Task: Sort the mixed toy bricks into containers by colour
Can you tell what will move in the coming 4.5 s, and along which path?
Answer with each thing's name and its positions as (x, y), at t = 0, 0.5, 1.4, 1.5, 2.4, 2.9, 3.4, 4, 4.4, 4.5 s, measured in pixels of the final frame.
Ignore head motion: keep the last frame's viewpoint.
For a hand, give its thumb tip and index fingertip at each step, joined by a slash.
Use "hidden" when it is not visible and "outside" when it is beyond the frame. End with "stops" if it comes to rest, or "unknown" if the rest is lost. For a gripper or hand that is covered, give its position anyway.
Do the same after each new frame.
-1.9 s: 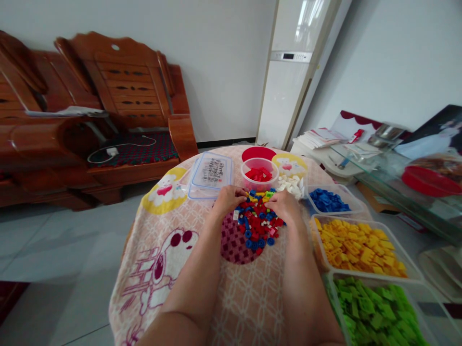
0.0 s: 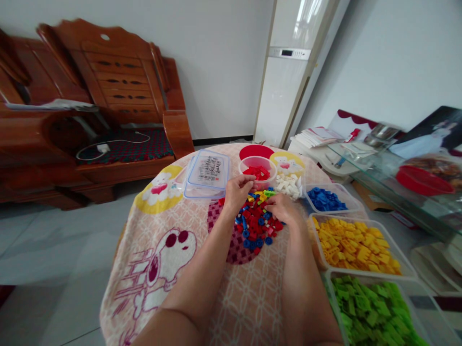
left hand: (254, 183)/(256, 179) (255, 185)/(258, 183) (254, 183)/(252, 170) (251, 182)/(251, 172) (254, 197)/(258, 197) (260, 202)/(263, 200) (250, 180)/(248, 176) (256, 184)/(257, 180) (261, 191)/(262, 184) (263, 196)/(266, 187)
right hand: (267, 207)/(265, 212) (268, 204)/(265, 211) (269, 201)/(266, 202) (265, 203)/(264, 205) (262, 206)/(260, 209) (265, 199)/(262, 203) (278, 200)/(275, 207) (270, 202)/(273, 207) (269, 196)/(269, 206) (268, 194)/(267, 204)

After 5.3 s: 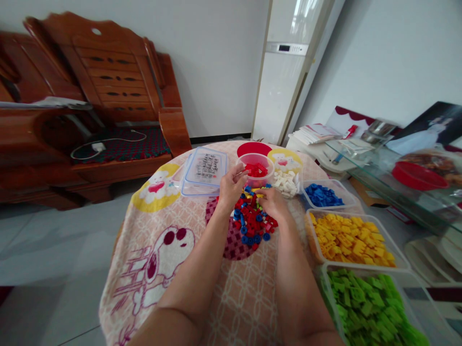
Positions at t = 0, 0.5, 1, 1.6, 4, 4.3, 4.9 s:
left hand: (248, 177)/(245, 165) (246, 180)/(247, 177) (256, 194)/(258, 193) (248, 178)/(246, 170) (218, 187)/(216, 194) (218, 195)/(221, 199) (233, 195)/(234, 195)
right hand: (259, 199)/(253, 193) (258, 204)/(257, 201) (264, 192)/(266, 194) (256, 207)/(254, 209) (251, 200)/(250, 203) (251, 200)/(250, 203) (256, 199)/(255, 204)

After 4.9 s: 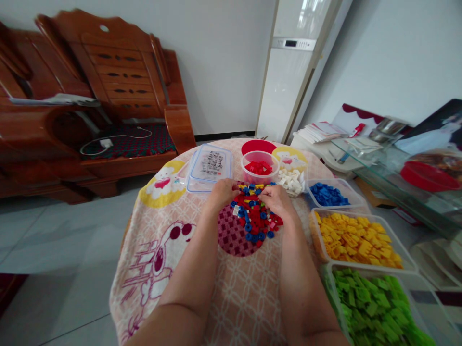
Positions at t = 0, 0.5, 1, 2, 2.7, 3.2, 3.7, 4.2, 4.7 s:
left hand: (237, 192)/(238, 192) (234, 194)/(239, 192) (250, 174)/(250, 160) (235, 197)/(239, 196) (251, 175)/(250, 160) (237, 185)/(241, 183) (241, 197)/(244, 195) (241, 186)/(244, 190) (251, 172)/(249, 165)

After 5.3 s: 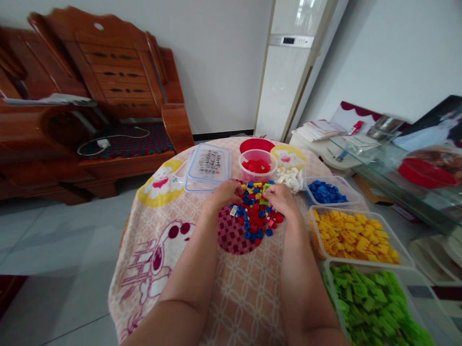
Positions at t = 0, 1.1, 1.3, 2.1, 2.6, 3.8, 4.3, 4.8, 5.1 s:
pile of mixed toy bricks: (256, 210) (256, 210) (256, 210) (256, 210) (256, 210) (255, 205) (249, 207) (255, 206) (255, 201)
left hand: (240, 202)/(243, 199) (256, 178)/(256, 170) (263, 190)/(263, 182) (252, 171)/(246, 158) (249, 171)/(247, 164) (241, 193)/(238, 199) (243, 190)/(244, 194) stops
right hand: (265, 194)/(264, 200) (265, 193)/(265, 199) (265, 189)/(264, 195) (265, 188)/(261, 191) (253, 195)/(251, 201) (260, 222)/(270, 201) (262, 199)/(263, 186) (235, 256)/(226, 252) (248, 226)/(240, 223)

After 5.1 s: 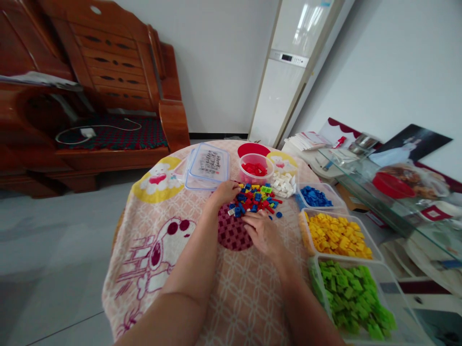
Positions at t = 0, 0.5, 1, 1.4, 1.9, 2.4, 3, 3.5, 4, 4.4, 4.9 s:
small red toy brick: hidden hidden hidden (249, 191) (250, 179) hidden hidden hidden hidden hidden hidden
left hand: (241, 191)/(241, 195) (243, 188)/(247, 187) (253, 195)/(252, 196) (250, 193)/(251, 193) (249, 180)/(251, 176) (256, 185)/(257, 181) (257, 198)/(260, 191) (259, 190)/(257, 194) (256, 180)/(255, 183) (257, 177)/(256, 171) (264, 204)/(265, 203)
right hand: (245, 224)/(237, 222) (282, 200)/(277, 196) (280, 205)/(277, 199) (280, 205)/(276, 199) (278, 206)/(276, 199) stops

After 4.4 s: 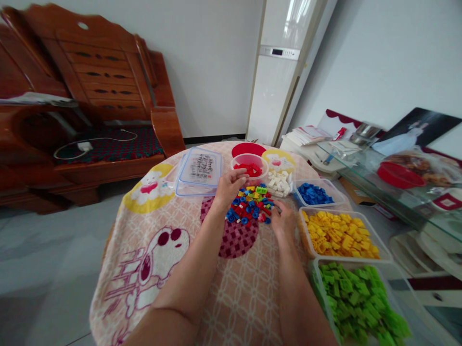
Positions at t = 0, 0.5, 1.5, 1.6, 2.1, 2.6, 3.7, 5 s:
left hand: (249, 178)/(249, 172) (260, 206)/(261, 204) (243, 176)/(243, 165) (242, 176)/(242, 166) (233, 194)/(234, 194) (240, 194)/(240, 194) (242, 205)/(242, 200) (246, 179)/(244, 169)

